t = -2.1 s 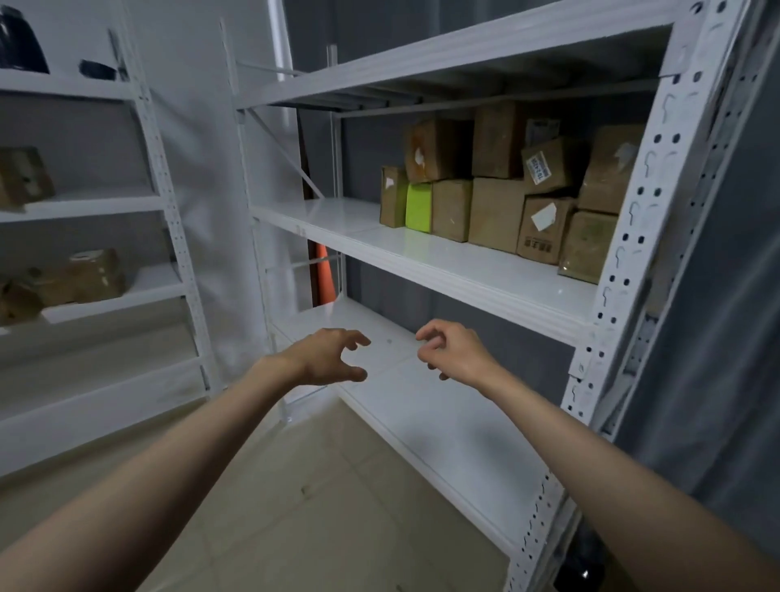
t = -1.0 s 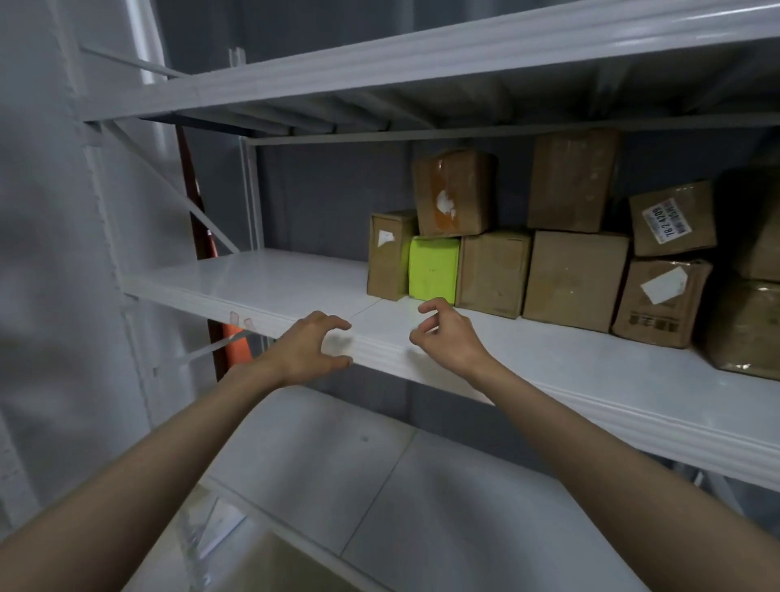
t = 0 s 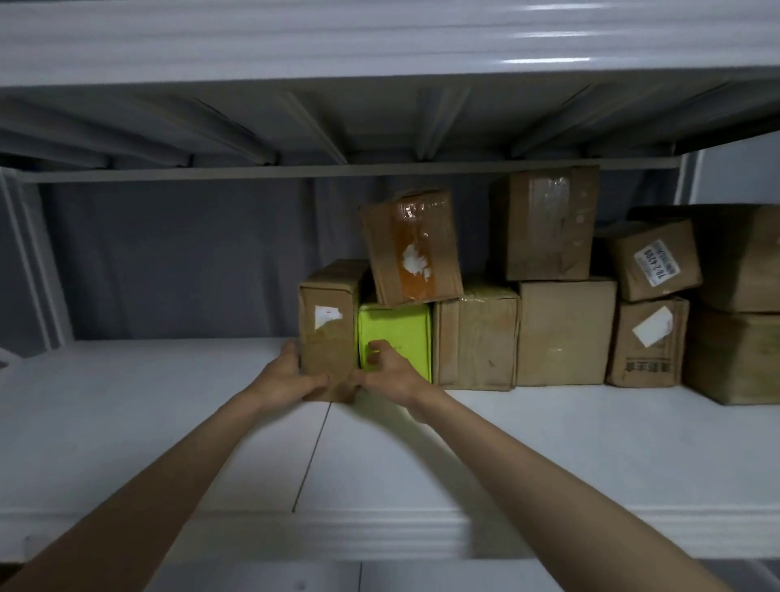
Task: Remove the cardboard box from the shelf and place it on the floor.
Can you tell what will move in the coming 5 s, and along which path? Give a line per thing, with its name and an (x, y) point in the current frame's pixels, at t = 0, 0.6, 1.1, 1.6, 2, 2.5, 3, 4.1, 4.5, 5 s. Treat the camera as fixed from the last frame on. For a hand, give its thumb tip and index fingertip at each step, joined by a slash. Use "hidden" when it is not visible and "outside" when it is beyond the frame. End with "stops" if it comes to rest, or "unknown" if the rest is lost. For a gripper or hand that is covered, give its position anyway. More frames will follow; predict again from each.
flat taped cardboard box: (331, 332) (312, 345) (262, 356) (232, 391) (295, 392) outside hidden hidden outside outside
left hand: (334, 380)/(311, 344) (304, 401)/(288, 372) (243, 386)/(250, 375) (196, 350)/(237, 373) (248, 384)/(275, 370) unknown
right hand: (344, 376)/(371, 342) (312, 373)/(345, 345) (284, 390)/(347, 353) (289, 471)/(313, 386) (425, 549)/(428, 431) unknown

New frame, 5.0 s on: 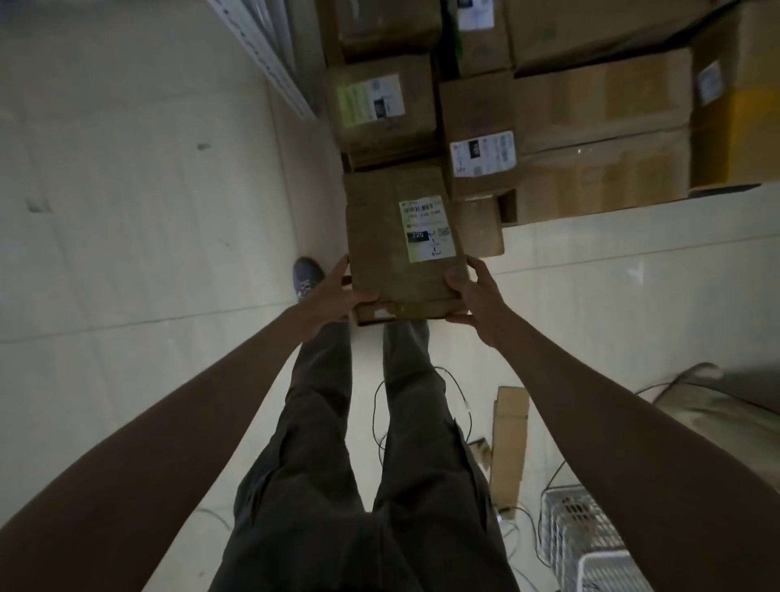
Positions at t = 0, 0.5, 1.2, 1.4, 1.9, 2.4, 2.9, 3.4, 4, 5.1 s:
flat taped cardboard box: (405, 242) (395, 211) (393, 203) stops
left hand: (382, 291)/(356, 255) (370, 265)/(352, 230) (374, 263)/(359, 222) (344, 261)/(337, 212) outside unknown
right hand: (447, 272)/(458, 257) (425, 245)/(438, 233) (410, 256)/(416, 236) (398, 255)/(403, 225) outside unknown

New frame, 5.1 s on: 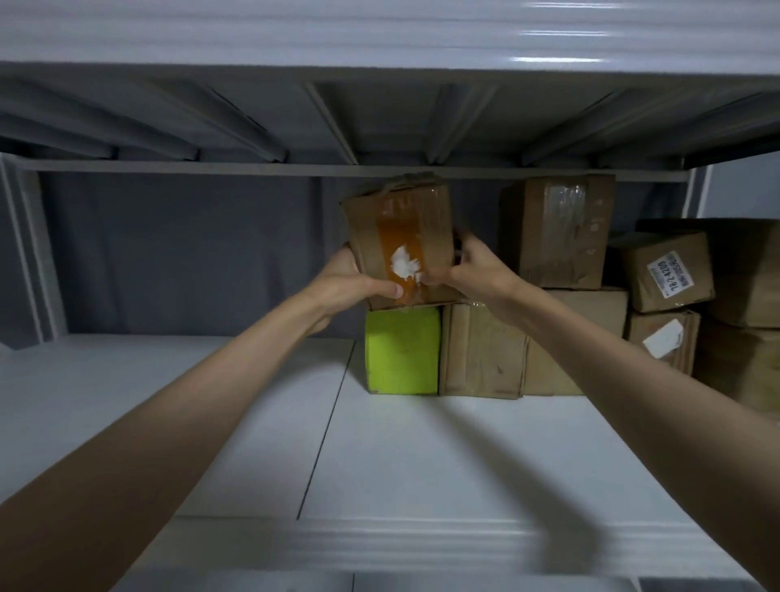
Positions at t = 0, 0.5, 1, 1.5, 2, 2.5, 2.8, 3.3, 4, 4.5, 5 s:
cardboard box with orange tape: (402, 244) (457, 301) outside hidden hidden hidden hidden outside outside outside outside
left hand: (403, 296)/(390, 256) (448, 379)/(413, 318) outside/(656, 351) unknown
right hand: (415, 277)/(428, 232) (473, 363)/(497, 293) outside unknown

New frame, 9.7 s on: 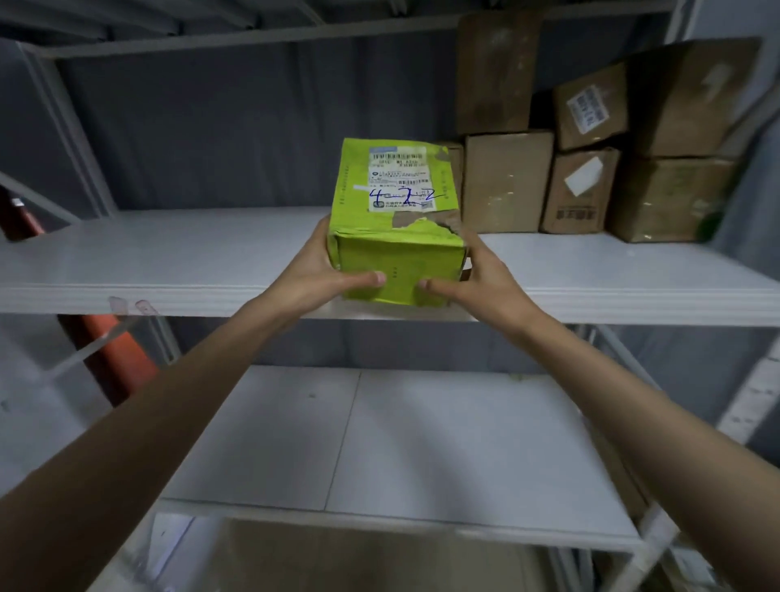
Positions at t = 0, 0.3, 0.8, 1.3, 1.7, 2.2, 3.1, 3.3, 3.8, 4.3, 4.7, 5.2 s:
lime green box: (396, 222) (508, 261) outside outside outside outside outside outside outside outside outside outside
left hand: (384, 283)/(362, 220) (479, 329)/(463, 259) outside outside outside outside outside outside outside outside outside outside
right hand: (423, 282)/(434, 222) (539, 349)/(561, 276) outside unknown

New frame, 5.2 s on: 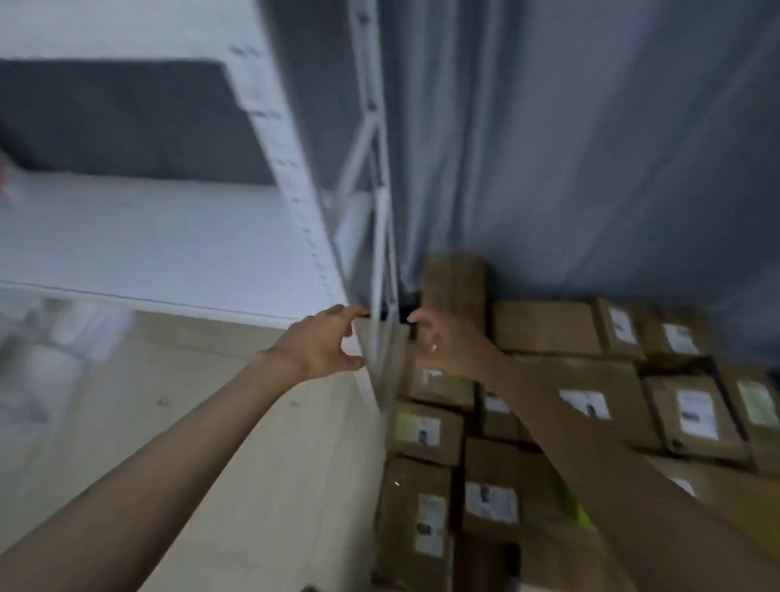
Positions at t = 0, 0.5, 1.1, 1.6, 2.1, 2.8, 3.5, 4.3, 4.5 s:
left hand: (365, 361)/(368, 312) outside outside outside outside outside outside outside outside
right hand: (420, 364)/(413, 326) (24, 217)/outside outside outside outside outside outside outside outside

